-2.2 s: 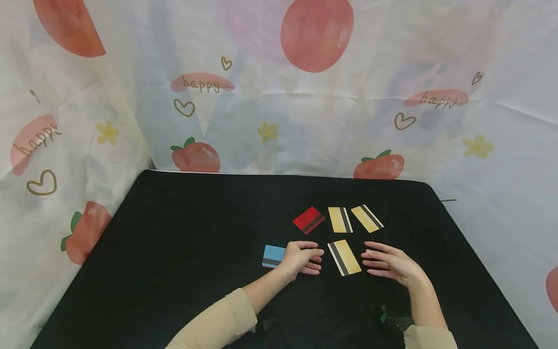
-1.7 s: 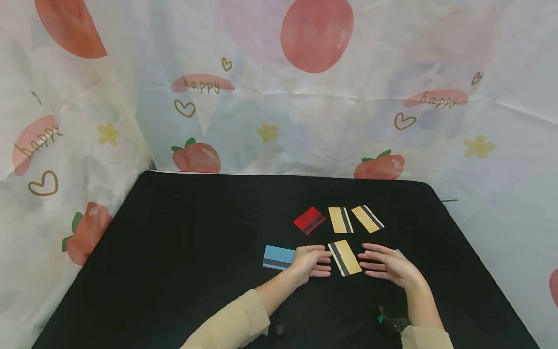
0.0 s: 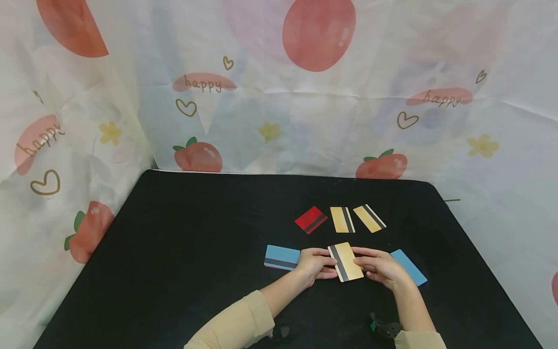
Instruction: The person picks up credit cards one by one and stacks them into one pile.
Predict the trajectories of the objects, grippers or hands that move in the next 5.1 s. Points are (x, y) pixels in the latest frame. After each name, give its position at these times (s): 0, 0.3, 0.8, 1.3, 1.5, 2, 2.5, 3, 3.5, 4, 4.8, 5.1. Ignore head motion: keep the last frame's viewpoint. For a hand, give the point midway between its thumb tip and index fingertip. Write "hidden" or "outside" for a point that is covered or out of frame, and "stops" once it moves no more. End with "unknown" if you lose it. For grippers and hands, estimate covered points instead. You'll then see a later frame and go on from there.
gold credit card: (345, 262) (344, 265) (340, 272) (335, 271) (329, 261) (311, 242) (298, 243) (286, 249) (283, 253) stops
left hand: (345, 257) (343, 252) (339, 256) (335, 255) (329, 247) (308, 233) (295, 235) (283, 239) (280, 245) stops
right hand: (360, 252) (357, 254) (350, 259) (346, 257) (346, 250) (341, 241) (326, 242) (313, 247) (309, 251) stops

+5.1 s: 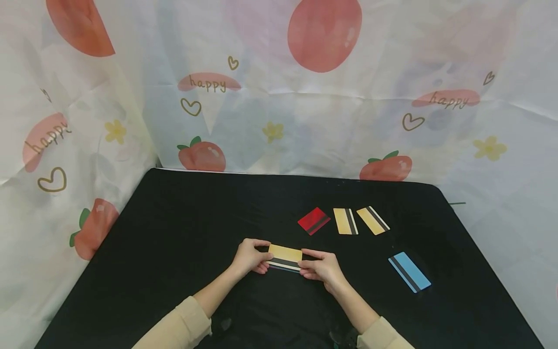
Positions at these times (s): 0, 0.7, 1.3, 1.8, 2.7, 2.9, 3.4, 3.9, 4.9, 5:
left hand: (283, 249) (282, 249) (283, 250) (283, 250) (282, 249) (281, 245) (288, 234) (298, 224) (308, 221) (308, 221)
right hand: (310, 255) (310, 256) (309, 256) (309, 257) (310, 256) (314, 253) (332, 234) (339, 218) (337, 203) (335, 203)

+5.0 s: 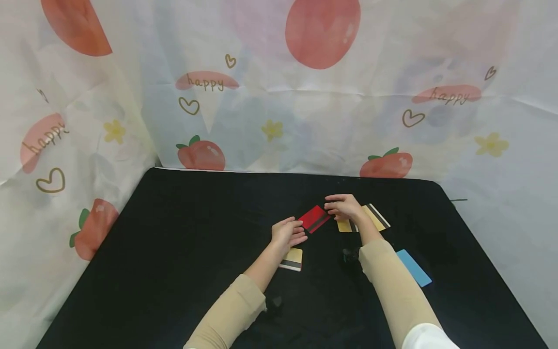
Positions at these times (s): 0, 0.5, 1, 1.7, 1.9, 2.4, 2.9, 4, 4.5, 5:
red credit card: (315, 219) (314, 220) (316, 221) (314, 220) (312, 219) (305, 218) (302, 222) (292, 233) (287, 241) (286, 251)
left hand: (308, 220) (308, 221) (310, 222) (308, 220) (307, 218) (302, 217) (298, 219) (287, 227) (283, 234) (282, 242)
right hand: (335, 201) (336, 203) (332, 208) (332, 210) (330, 209) (328, 210) (326, 215) (318, 229) (314, 238) (311, 249)

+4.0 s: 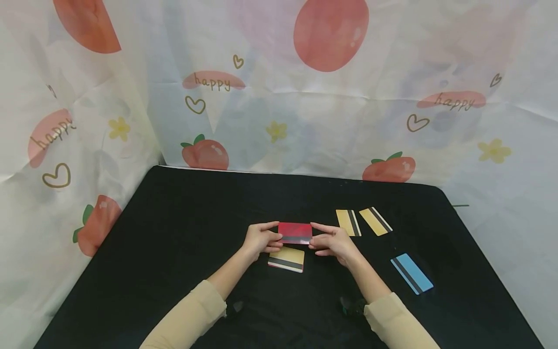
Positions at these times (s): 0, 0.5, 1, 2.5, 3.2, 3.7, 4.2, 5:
red credit card: (295, 234) (290, 242) (289, 251) (288, 257) stops
left hand: (290, 228) (286, 235) (284, 243) (284, 248) stops
right hand: (321, 231) (317, 240) (314, 250) (312, 259) (310, 259) (312, 259) (312, 257) (312, 254)

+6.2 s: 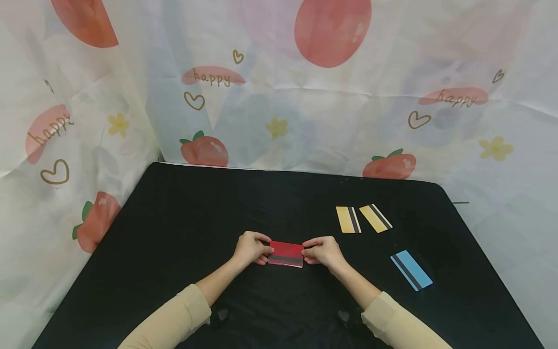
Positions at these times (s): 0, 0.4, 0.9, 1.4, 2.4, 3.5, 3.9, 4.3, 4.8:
left hand: (283, 245) (282, 242) (295, 230) (318, 222) (342, 215) (344, 215) (347, 217) (347, 218) (341, 216)
right hand: (312, 248) (316, 244) (341, 229) (366, 223) (378, 215) (368, 220) (366, 221) (363, 221) (355, 219)

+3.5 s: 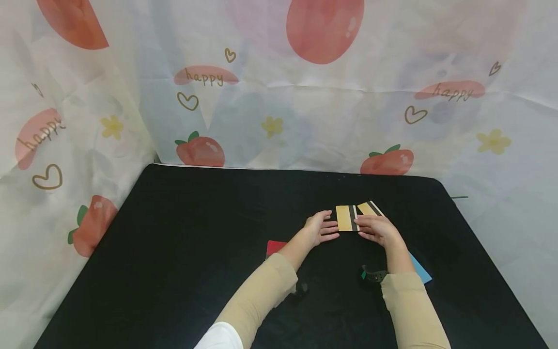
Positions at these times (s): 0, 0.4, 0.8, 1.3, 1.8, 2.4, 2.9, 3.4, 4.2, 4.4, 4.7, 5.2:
gold credit card: (347, 218) (348, 219) (344, 217) (338, 212) (332, 215) (325, 228) (317, 230) (307, 230) (291, 240) (289, 242) (286, 247) (284, 251)
left hand: (341, 213) (344, 215) (344, 216) (338, 214) (331, 214) (322, 221) (314, 221) (302, 224) (286, 234) (284, 236) (281, 241) (280, 243)
right hand: (366, 217) (363, 219) (360, 219) (352, 217) (356, 211) (346, 218) (339, 223) (330, 225) (316, 235) (315, 238) (312, 244) (309, 246)

